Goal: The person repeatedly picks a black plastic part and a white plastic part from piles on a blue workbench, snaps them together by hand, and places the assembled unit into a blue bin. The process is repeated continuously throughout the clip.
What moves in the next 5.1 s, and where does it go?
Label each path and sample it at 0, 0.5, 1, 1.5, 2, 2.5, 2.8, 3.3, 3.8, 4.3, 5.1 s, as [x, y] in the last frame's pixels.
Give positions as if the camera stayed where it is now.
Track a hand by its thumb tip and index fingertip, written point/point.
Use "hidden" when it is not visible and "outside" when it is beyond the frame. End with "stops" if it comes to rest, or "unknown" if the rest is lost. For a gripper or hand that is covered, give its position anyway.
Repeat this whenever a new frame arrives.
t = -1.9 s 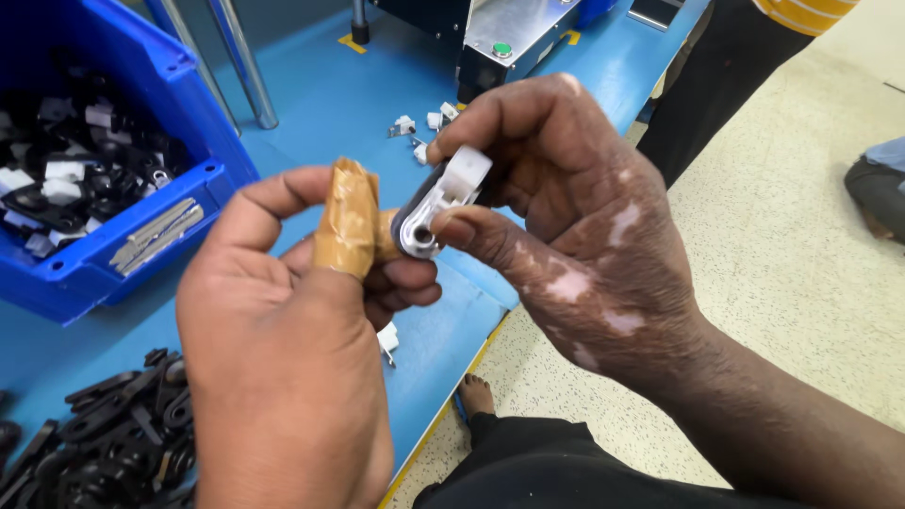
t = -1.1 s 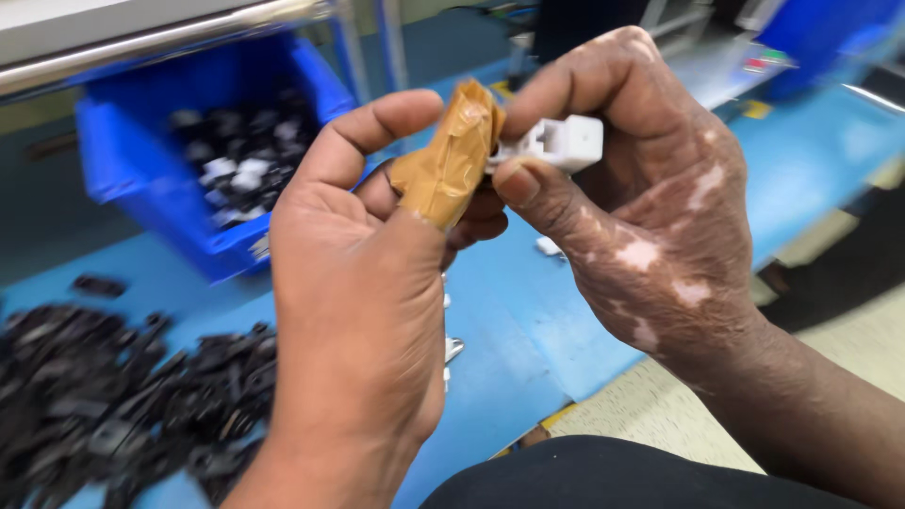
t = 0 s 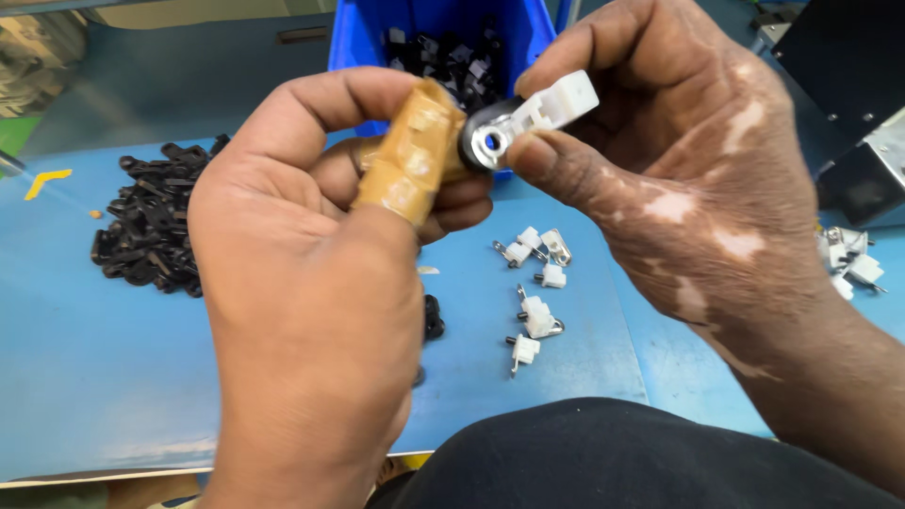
white plastic switch with metal tab: [552, 109] [691, 130] [445, 179] [416, 205] [459, 216] [464, 235] [477, 231] [460, 226] [449, 207] [458, 197] [459, 179]
black oval plastic cover: [478, 127] [442, 167] [415, 196] [420, 160] [457, 181] [477, 196] [478, 191] [454, 180] [453, 162] [452, 174] [496, 190]
left hand: [435, 133]/[426, 107] [588, 119]/[562, 95] [417, 117]/[404, 95] [389, 128]/[404, 114] [394, 191]/[454, 173] [417, 201]/[454, 168] [423, 239]/[451, 177] [398, 218]/[454, 178] [401, 222]/[424, 199] [401, 184]/[443, 178] [460, 213]/[469, 160]
right hand: [518, 158]/[536, 85] [631, 147]/[650, 122] [420, 216]/[457, 154] [372, 252]/[439, 177] [416, 275]/[505, 143] [420, 294]/[491, 175] [418, 295]/[490, 177] [417, 288]/[488, 176] [398, 250]/[458, 132] [419, 251]/[478, 135] [482, 227]/[499, 181]

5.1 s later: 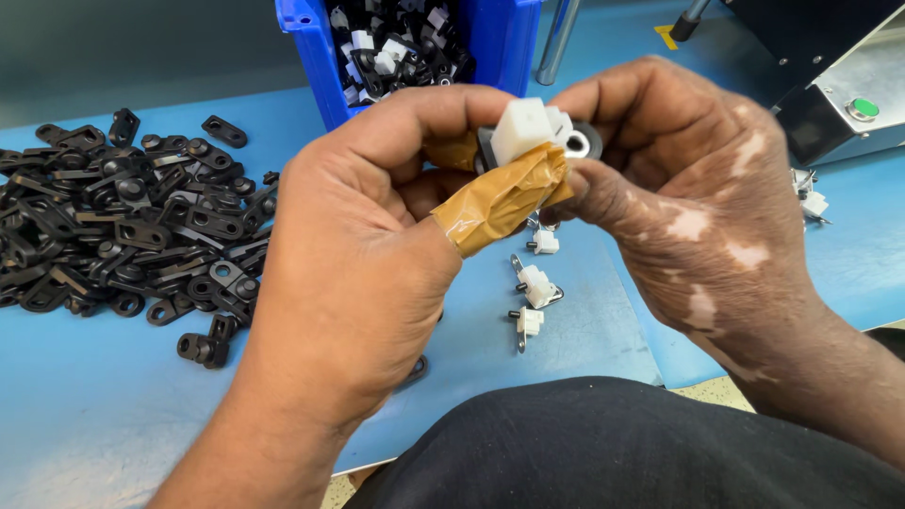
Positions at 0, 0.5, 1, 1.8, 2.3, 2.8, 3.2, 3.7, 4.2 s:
white plastic switch with metal tab: [529, 130] [482, 163] hidden hidden hidden hidden hidden hidden hidden
black oval plastic cover: [580, 141] [483, 192] hidden hidden hidden hidden hidden hidden hidden
left hand: [555, 172]/[542, 105] [434, 301]/[447, 272] [425, 383]/[427, 347] [386, 232]/[397, 203] [391, 209]/[395, 191] [413, 217]/[424, 185] [424, 220]/[421, 195] [384, 236]/[414, 213] [137, 238]/[195, 232]
right hand: [565, 189]/[560, 133] [525, 184]/[524, 188] [516, 347]/[501, 271] outside unknown

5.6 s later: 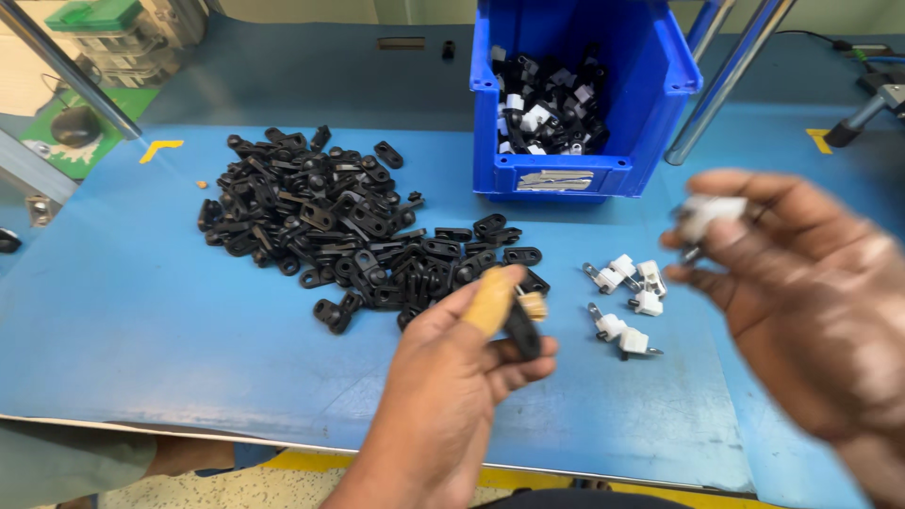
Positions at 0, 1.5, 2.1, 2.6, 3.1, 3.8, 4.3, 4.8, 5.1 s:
white plastic switch with metal tab: [711, 219] [676, 330] [712, 309] [747, 230] [737, 201] [676, 165] [674, 180] [655, 215] [674, 202]
black oval plastic cover: [520, 329] [648, 351] [669, 319] [681, 260] hidden hidden [651, 148] [653, 180] [670, 167]
left hand: [494, 288]/[527, 284] [601, 332]/[637, 326] [594, 344]/[607, 274] [670, 204]/[648, 149] [646, 206]/[629, 177] [593, 176]/[579, 138] [617, 145]/[615, 118] [633, 158]/[635, 123] [633, 143]/[656, 120]
right hand: [721, 228]/[711, 194] [692, 368]/[673, 314] [719, 361]/[755, 292] [728, 275]/[793, 205] [685, 239]/[765, 166] [635, 176]/[658, 133] [652, 216]/[703, 161] [638, 267]/[700, 174] [639, 247]/[711, 178]

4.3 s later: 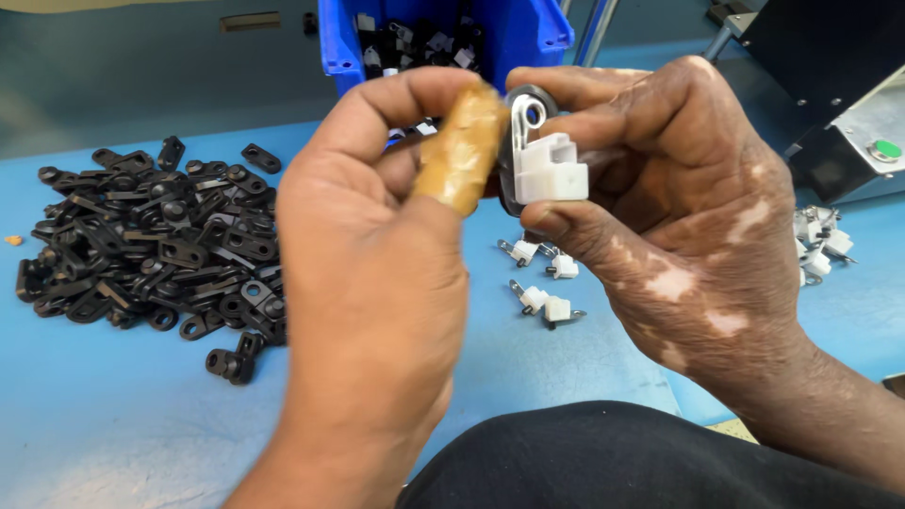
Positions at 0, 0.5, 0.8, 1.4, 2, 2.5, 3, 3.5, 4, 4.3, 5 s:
white plastic switch with metal tab: [547, 170] [536, 211] [552, 196] [588, 360] [521, 262] [490, 215] hidden hidden hidden hidden hidden
black oval plastic cover: [515, 134] [527, 170] [539, 156] [570, 365] [499, 220] hidden hidden hidden hidden hidden hidden
white plastic switch with metal tab: [523, 252] [523, 252] [523, 252] [523, 252] [523, 252] [523, 252] [523, 252] [529, 232] [554, 241] [573, 233] [585, 207]
black oval plastic cover: hidden hidden hidden hidden [435, 236] [429, 244] [452, 249] [484, 262] [513, 239] [556, 265] [565, 255]
left hand: [475, 138]/[470, 101] [499, 147]/[495, 103] [493, 131]/[515, 98] [488, 300]/[477, 271] [425, 259]/[434, 228] [423, 272]/[424, 229] [415, 242]/[429, 224] [447, 251]/[466, 245] [480, 251]/[515, 261] [520, 250]/[544, 226] [537, 246]/[531, 139]
right hand: [531, 217]/[574, 142] [528, 275]/[574, 157] [523, 259]/[585, 162] [560, 347]/[550, 294] [525, 277]/[514, 238] [484, 238]/[480, 198] [511, 217]/[500, 196] [536, 247]/[533, 222] [561, 271]/[560, 225] [585, 259]/[573, 214] [584, 221]/[565, 183]

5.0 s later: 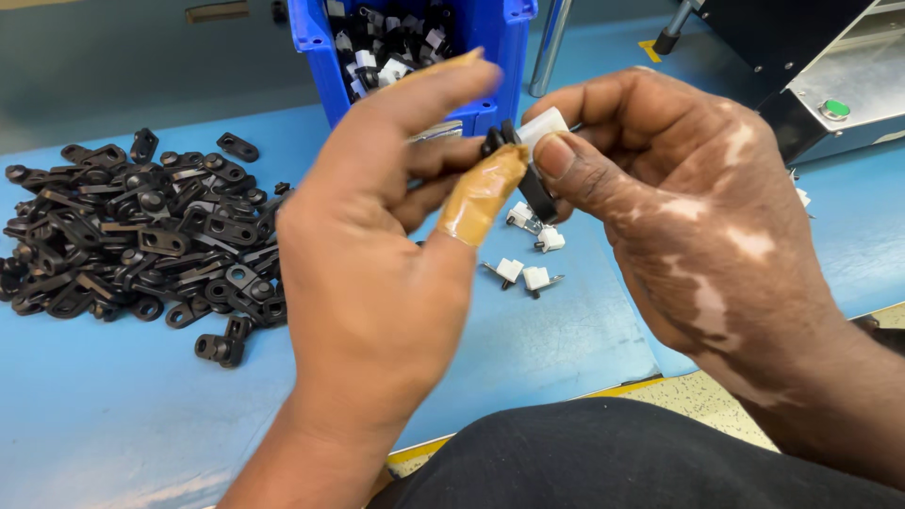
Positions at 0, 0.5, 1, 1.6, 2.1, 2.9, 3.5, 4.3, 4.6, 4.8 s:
white plastic switch with metal tab: [542, 131] [532, 101] [551, 107] [534, 95] [525, 114] [500, 156] [515, 173] [518, 200] [526, 205] [539, 189]
black oval plastic cover: [526, 177] [513, 138] [518, 184] [493, 168] [449, 118] [455, 135] [471, 160] [491, 192] [496, 197] [520, 148]
left hand: [499, 168]/[485, 61] [502, 155]/[490, 93] [540, 63]/[531, 33] [481, 108]/[482, 86] [391, 129]/[414, 107] [381, 105]/[393, 91] [482, 118]/[456, 82] [507, 103]/[481, 87] [521, 85]/[494, 64] [497, 96]/[486, 66]
right hand: [540, 142]/[524, 115] [530, 121]/[521, 100] [552, 157]/[596, 97] [508, 140]/[577, 52] [478, 154]/[498, 104] [488, 185]/[509, 123] [493, 214]/[535, 137] [476, 256]/[594, 99] [490, 259]/[602, 93] [515, 253]/[620, 104]

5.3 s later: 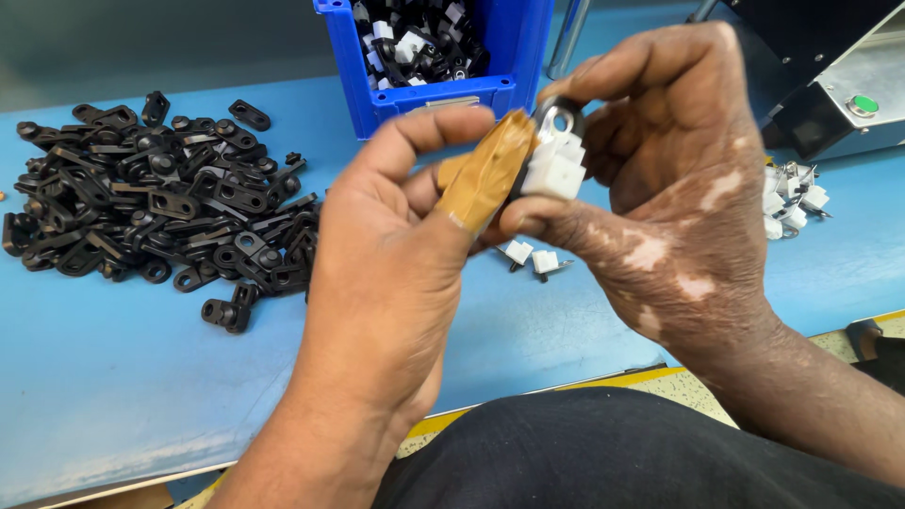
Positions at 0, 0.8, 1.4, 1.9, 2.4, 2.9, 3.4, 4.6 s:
white plastic switch with metal tab: [518, 252] [524, 245] [527, 199] [481, 192] [507, 150] [560, 95] [593, 82] [603, 65]
black oval plastic cover: hidden [428, 192] [445, 252] [439, 202] [513, 203] [529, 133] [540, 132] hidden
left hand: [499, 161]/[489, 134] [406, 215]/[421, 188] [422, 243]/[449, 222] [412, 224]/[450, 222] [461, 189]/[475, 164] [492, 154]/[497, 106] [501, 125]/[505, 103] [522, 36]/outside
right hand: [521, 232]/[606, 95] [520, 275]/[512, 229] [519, 197]/[522, 198] [499, 216]/[492, 173] [518, 183]/[509, 145] [555, 133]/[568, 66] [553, 133]/[623, 47] [550, 97]/[564, 53]

